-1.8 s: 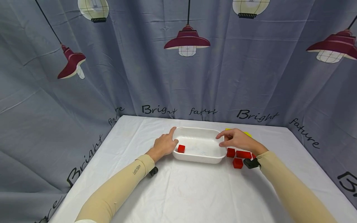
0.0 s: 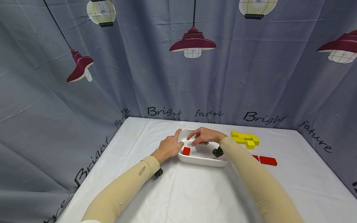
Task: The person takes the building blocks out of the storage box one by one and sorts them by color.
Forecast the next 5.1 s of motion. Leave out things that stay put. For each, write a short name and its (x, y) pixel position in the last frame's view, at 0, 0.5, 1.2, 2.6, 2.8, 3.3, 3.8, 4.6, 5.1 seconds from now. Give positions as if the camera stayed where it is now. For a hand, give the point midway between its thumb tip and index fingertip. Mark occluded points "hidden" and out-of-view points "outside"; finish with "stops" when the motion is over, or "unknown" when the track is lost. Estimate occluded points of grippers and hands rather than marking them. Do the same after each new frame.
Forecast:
small red cube block: (186, 151) (186, 151) (186, 151) (194, 144) (197, 142) (208, 142) (223, 143) (247, 152) (256, 158)
right hand: (194, 143) (193, 146) (192, 150) (200, 145) (203, 143) (214, 142) (229, 144) (254, 152) (263, 158)

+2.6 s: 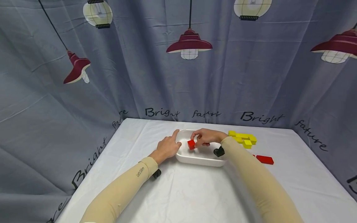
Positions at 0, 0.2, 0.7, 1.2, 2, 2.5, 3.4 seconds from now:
small red cube block: (191, 144) (194, 142) (206, 142) (220, 143) (244, 152) (253, 158) (258, 167)
right hand: (198, 145) (200, 143) (212, 142) (226, 143) (251, 151) (259, 157) (265, 168)

